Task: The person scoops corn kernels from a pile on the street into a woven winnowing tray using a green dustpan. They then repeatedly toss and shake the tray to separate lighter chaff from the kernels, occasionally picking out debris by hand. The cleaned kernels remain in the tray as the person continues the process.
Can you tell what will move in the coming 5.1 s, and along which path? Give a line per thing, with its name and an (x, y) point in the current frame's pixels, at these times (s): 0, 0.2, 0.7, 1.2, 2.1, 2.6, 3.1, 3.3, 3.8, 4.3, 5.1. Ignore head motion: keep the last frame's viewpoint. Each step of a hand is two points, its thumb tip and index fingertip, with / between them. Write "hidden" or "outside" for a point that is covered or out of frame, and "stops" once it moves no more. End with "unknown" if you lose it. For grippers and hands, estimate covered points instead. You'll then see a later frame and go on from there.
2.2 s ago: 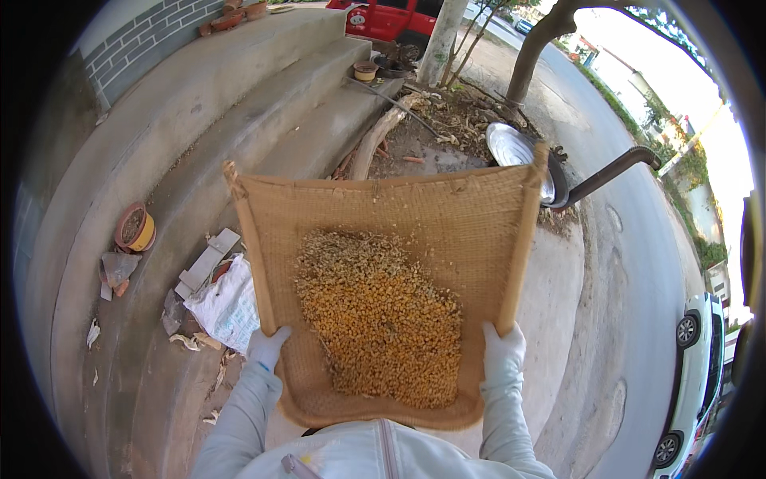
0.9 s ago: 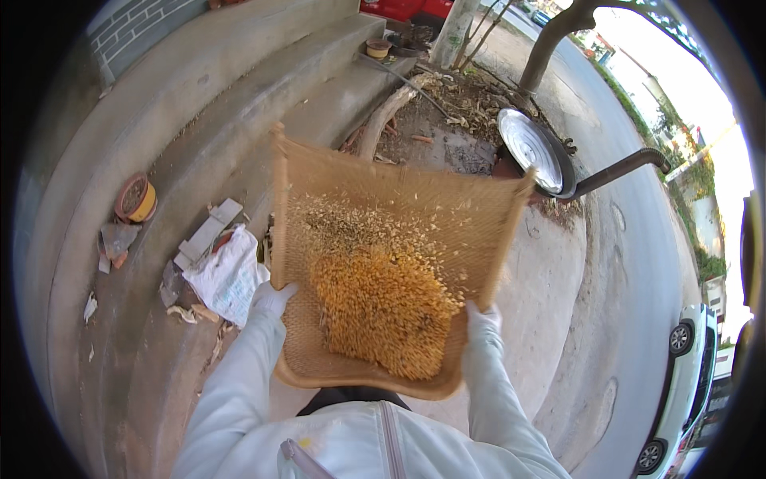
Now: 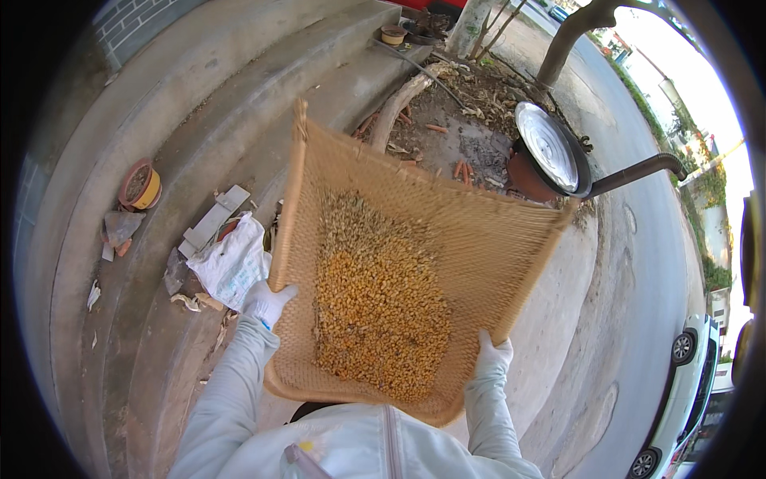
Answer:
woven winnowing tray: (401, 281) (391, 283) (398, 300) (394, 315) (403, 320) (403, 318) (404, 318) (402, 316) (387, 322) (392, 300) (402, 292)
batch of yellow corn kernels: (381, 311) (378, 302) (381, 317) (379, 334) (387, 337) (386, 347) (396, 348) (386, 340) (379, 323) (387, 300) (396, 319)
left hand: (294, 289)/(275, 292) (299, 288)/(282, 290) (304, 300)/(282, 300) (310, 310)/(291, 311) (388, 281)/(382, 255) (422, 304)/(428, 269) (377, 331)/(378, 303) (321, 283)/(300, 285) (301, 291)/(285, 302) (303, 289)/(280, 272) (302, 285)/(286, 283)
right hand: (484, 328)/(486, 327) (472, 324)/(474, 325) (472, 333)/(474, 333) (471, 347)/(477, 346) (466, 369)/(469, 369) (466, 367)/(469, 366) (465, 364)/(469, 364) (466, 356)/(469, 358) (456, 358)/(460, 359) (467, 347)/(470, 347) (484, 327)/(486, 325)

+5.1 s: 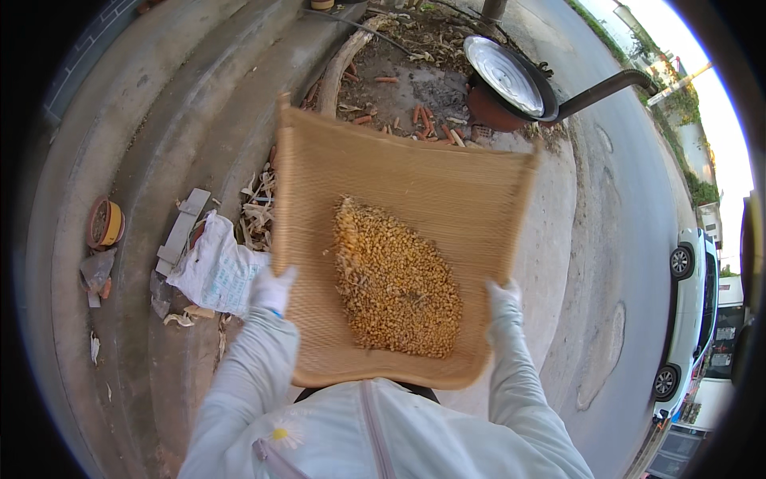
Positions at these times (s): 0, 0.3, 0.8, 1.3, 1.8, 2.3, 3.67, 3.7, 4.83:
woven winnowing tray: (395, 254) (404, 267) (397, 274) (367, 277) (347, 280) (367, 268) (382, 275) (382, 274) (388, 281)
batch of yellow corn kernels: (395, 283) (374, 302) (402, 316) (391, 315) (367, 310) (372, 298) (384, 320) stops
left hand: (290, 270)/(273, 271) (311, 281)/(291, 291) (309, 289)/(294, 294) (276, 286)/(264, 289) (255, 285)/(248, 284) (269, 293)/(257, 292) (309, 293)/(288, 274) (313, 293)/(293, 267) (344, 302)/(344, 297)
right hand: (487, 274)/(488, 272) (485, 286)/(486, 282) (483, 281)/(486, 276) (448, 289)/(453, 287) (425, 305)/(433, 301) (453, 294)/(458, 292) (467, 292)/(475, 295) stops

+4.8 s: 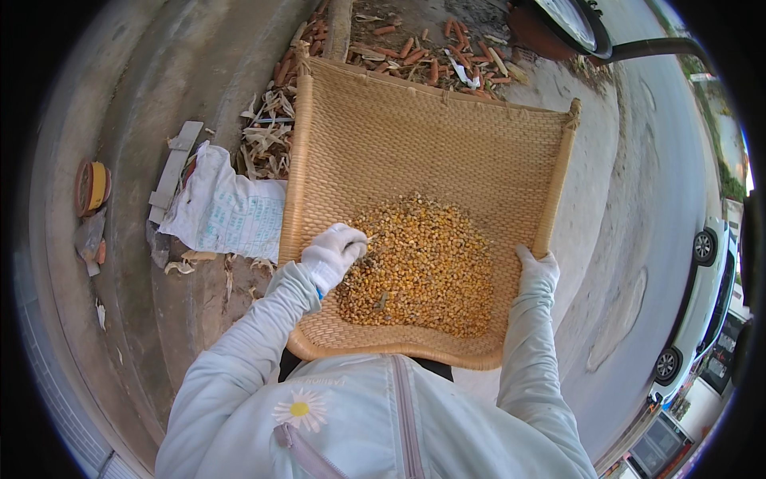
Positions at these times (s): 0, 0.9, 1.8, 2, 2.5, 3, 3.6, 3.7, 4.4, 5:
left hand: (363, 250)/(363, 242) (246, 171)/(240, 154) (358, 263)/(352, 258) (359, 259)/(350, 255) (382, 255)/(379, 242) (378, 305)/(383, 286) (261, 200)/(259, 183) (274, 210)/(276, 193) (375, 305)/(367, 301) (392, 321)/(379, 314)

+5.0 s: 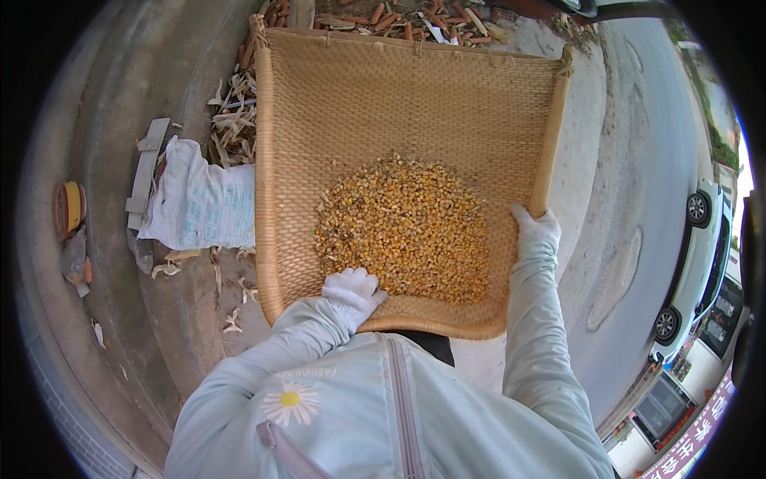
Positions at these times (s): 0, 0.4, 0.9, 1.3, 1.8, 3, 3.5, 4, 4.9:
woven winnowing tray: (399, 187) (400, 183) (401, 185) (402, 186) (406, 186) (395, 108) (362, 158) (366, 183) (387, 113)
batch of yellow corn kernels: (402, 231) (403, 231) (402, 231) (403, 232) (406, 230) (399, 149) (362, 207) (362, 226) (386, 164)
left hand: (383, 296)/(369, 290) (387, 306)/(377, 299) (328, 217)/(323, 204) (324, 216)/(322, 213) (292, 213)/(282, 220) (232, 244)/(223, 238) (236, 244)/(229, 246) (250, 256)/(234, 254) (218, 234)/(212, 234)
right hand: (515, 204)/(523, 210) (516, 202)/(523, 207) (517, 204)/(522, 210) (515, 206)/(522, 211) (515, 208)/(516, 209) (578, 212)/(580, 199) (519, 199)/(520, 190) (495, 231)/(499, 226) (570, 226)/(573, 211)

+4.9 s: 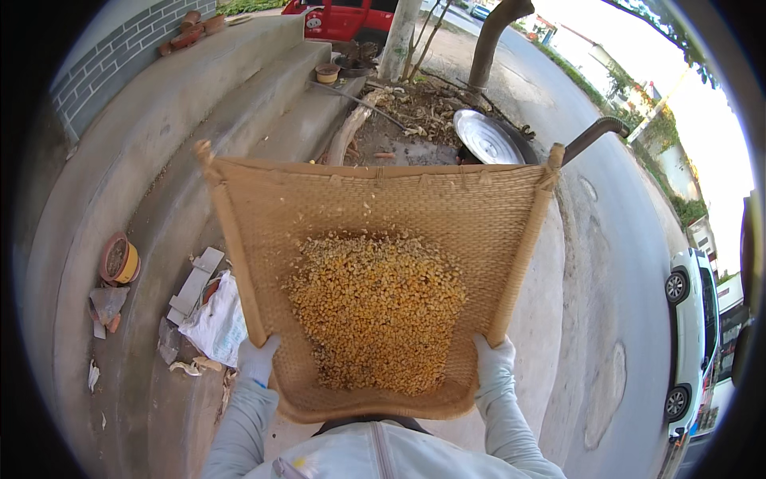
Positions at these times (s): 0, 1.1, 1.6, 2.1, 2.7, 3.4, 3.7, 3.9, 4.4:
woven winnowing tray: (378, 287) (369, 312) (358, 336) (375, 312) (370, 315) (376, 328) (388, 272) (386, 312) (381, 296)
batch of yellow corn kernels: (377, 311) (364, 328) (360, 351) (376, 317) (375, 338) (382, 345) (392, 290) (392, 323) (384, 300)
left hand: (277, 337)/(267, 339) (279, 347)/(267, 347) (278, 368)/(262, 364) (296, 352)/(279, 349) (291, 363)/(275, 358) (300, 360)/(285, 365) (290, 329)/(278, 328) (302, 341)/(286, 347) (297, 331)/(289, 336)
right hand: (477, 332)/(480, 325) (455, 348)/(460, 345) (441, 353)/(444, 351) (459, 324)/(462, 318) (448, 304)/(452, 305) (455, 320)/(461, 318) (487, 284)/(488, 279) (466, 317)/(467, 316) (466, 285)/(464, 287)

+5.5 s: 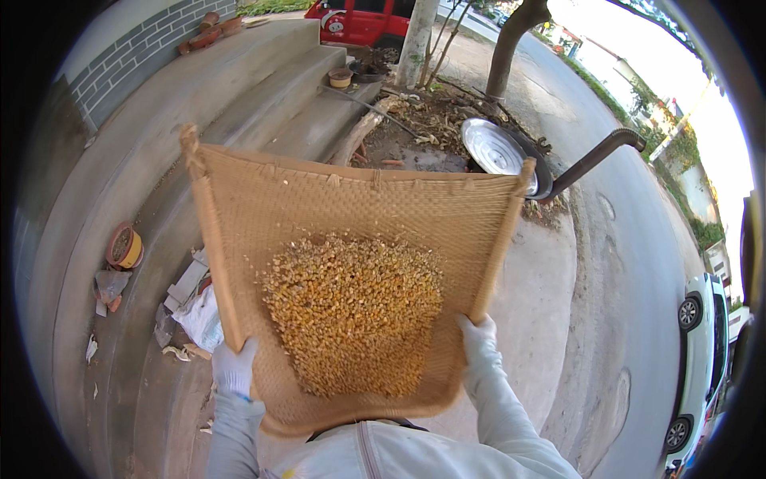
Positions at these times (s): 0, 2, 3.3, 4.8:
woven winnowing tray: (354, 290) (368, 303) (356, 321) (358, 297)
batch of yellow corn kernels: (354, 314) (370, 299) (355, 321) (351, 311)
left hand: (259, 329)/(247, 336) (281, 337)/(269, 339) (278, 359)/(268, 359) (282, 348)/(269, 344)
right hand: (456, 312)/(459, 308) (448, 297)/(452, 297) (443, 314)/(446, 310) (455, 302)/(460, 298)

